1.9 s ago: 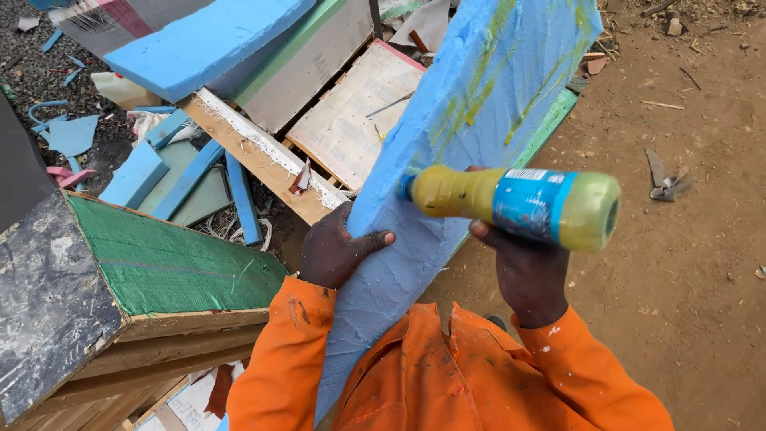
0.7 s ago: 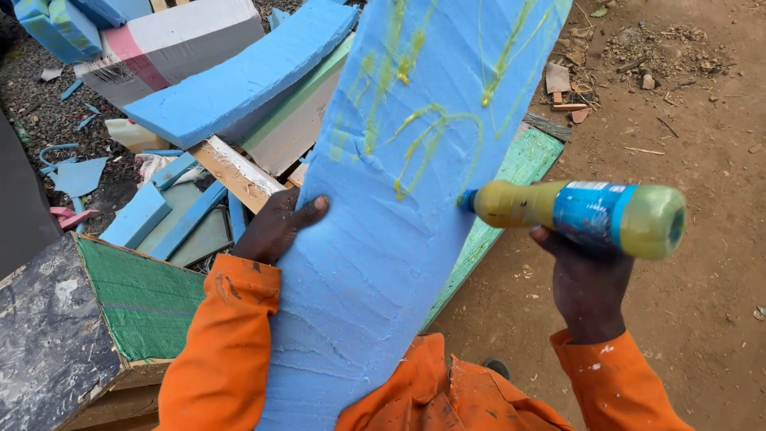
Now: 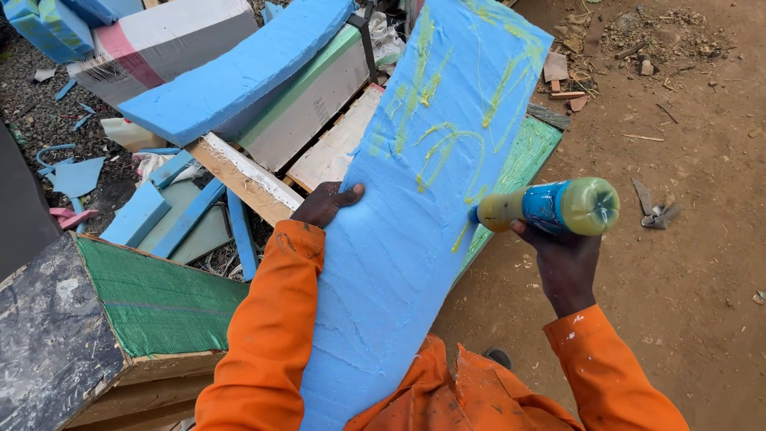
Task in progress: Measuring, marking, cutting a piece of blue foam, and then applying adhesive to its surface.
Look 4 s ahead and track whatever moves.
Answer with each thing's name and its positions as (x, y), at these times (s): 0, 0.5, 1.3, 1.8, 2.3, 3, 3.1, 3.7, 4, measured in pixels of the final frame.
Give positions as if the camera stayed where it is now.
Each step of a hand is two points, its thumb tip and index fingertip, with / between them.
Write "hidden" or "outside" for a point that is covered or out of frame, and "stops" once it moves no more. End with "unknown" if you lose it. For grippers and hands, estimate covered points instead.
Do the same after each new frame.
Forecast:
long blue foam sheet: (407, 210) (420, 251) (425, 246) (417, 246) (400, 272) (405, 240) (409, 206) (425, 213) (424, 184)
glue bottle with blue label: (547, 208) (491, 228) (477, 222) (466, 209) (460, 224) (463, 214) (464, 212) (505, 187) (523, 214)
left hand: (366, 185)/(364, 198) (387, 219)/(379, 226) (399, 208)/(390, 214) (396, 210)/(388, 217) (362, 307)/(350, 274) (359, 274)/(346, 236) (359, 273)/(346, 234) (375, 256)/(364, 213) (361, 248)/(351, 208)
right hand: (510, 224)/(545, 196) (461, 239)/(487, 216) (450, 231)/(480, 206) (440, 215)/(470, 195) (440, 223)/(459, 213) (442, 218)/(466, 197) (443, 220)/(468, 192) (464, 204)/(500, 173) (472, 230)/(507, 197)

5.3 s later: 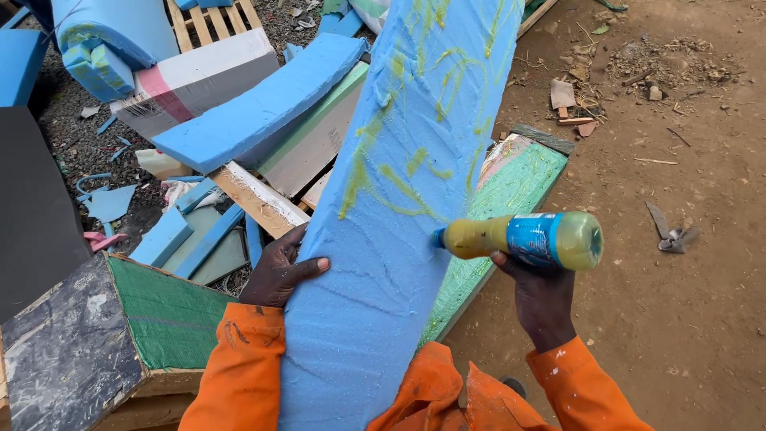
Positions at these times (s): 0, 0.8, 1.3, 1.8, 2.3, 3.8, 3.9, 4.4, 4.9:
long blue foam sheet: (393, 210) (412, 212) (416, 248) (417, 227) (418, 221) (370, 291) (366, 300) (366, 295) (350, 264)
glue bottle with blue label: (523, 238) (461, 225) (442, 225) (442, 238) (444, 179) (453, 277) (447, 275) (440, 309) (435, 300)
left hand: (330, 259)/(322, 218) (354, 263)/(347, 232) (362, 270)/(358, 245) (369, 254)/(369, 228) (371, 198)/(373, 174) (317, 277)/(324, 276) (327, 278)/(322, 276) (314, 361)/(299, 327) (293, 321)/(283, 285)
right hand: (488, 253)/(526, 221) (423, 245)/(453, 217) (402, 242)/(431, 217) (391, 258)/(424, 231) (408, 208)/(437, 177) (432, 286)/(452, 264) (426, 283)/(445, 263) (421, 317)/(436, 303) (425, 311)/(435, 292)

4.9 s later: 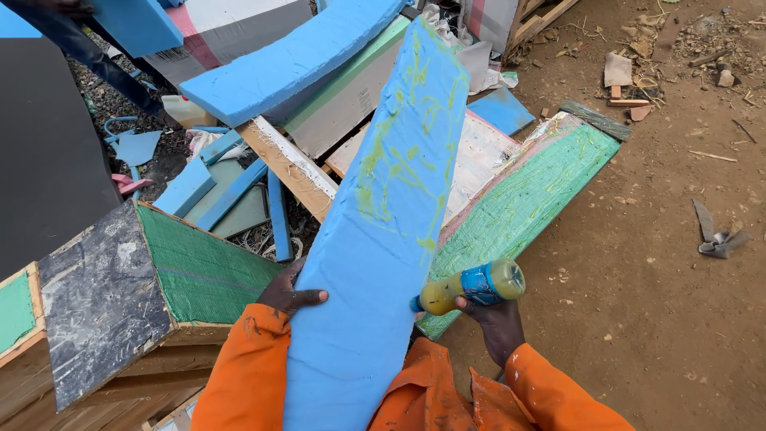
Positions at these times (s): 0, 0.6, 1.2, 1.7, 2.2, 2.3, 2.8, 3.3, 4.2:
long blue foam sheet: (383, 239) (417, 229) (435, 227) (435, 224) (444, 217) (437, 217) (431, 225) (441, 227) (451, 214)
glue bottle with blue label: (472, 287) (462, 238) (468, 247) (478, 276) (488, 271) (508, 286) (551, 280) (565, 246) (548, 234)
left hand: (323, 292)/(312, 252) (367, 291)/(355, 243) (384, 297)/(369, 246) (376, 286)/(367, 235) (380, 281)/(372, 233) (371, 279)/(364, 232) (365, 273)/(357, 227) (365, 279)/(361, 232) (372, 258)/(369, 207)
right hand: (460, 298)/(471, 278) (437, 254)/(460, 226) (442, 265)/(461, 239) (456, 299)/(479, 261) (437, 279)/(461, 250) (463, 295)/(485, 269) (522, 291)/(552, 269) (535, 258)/(568, 234) (519, 256)/(560, 220)

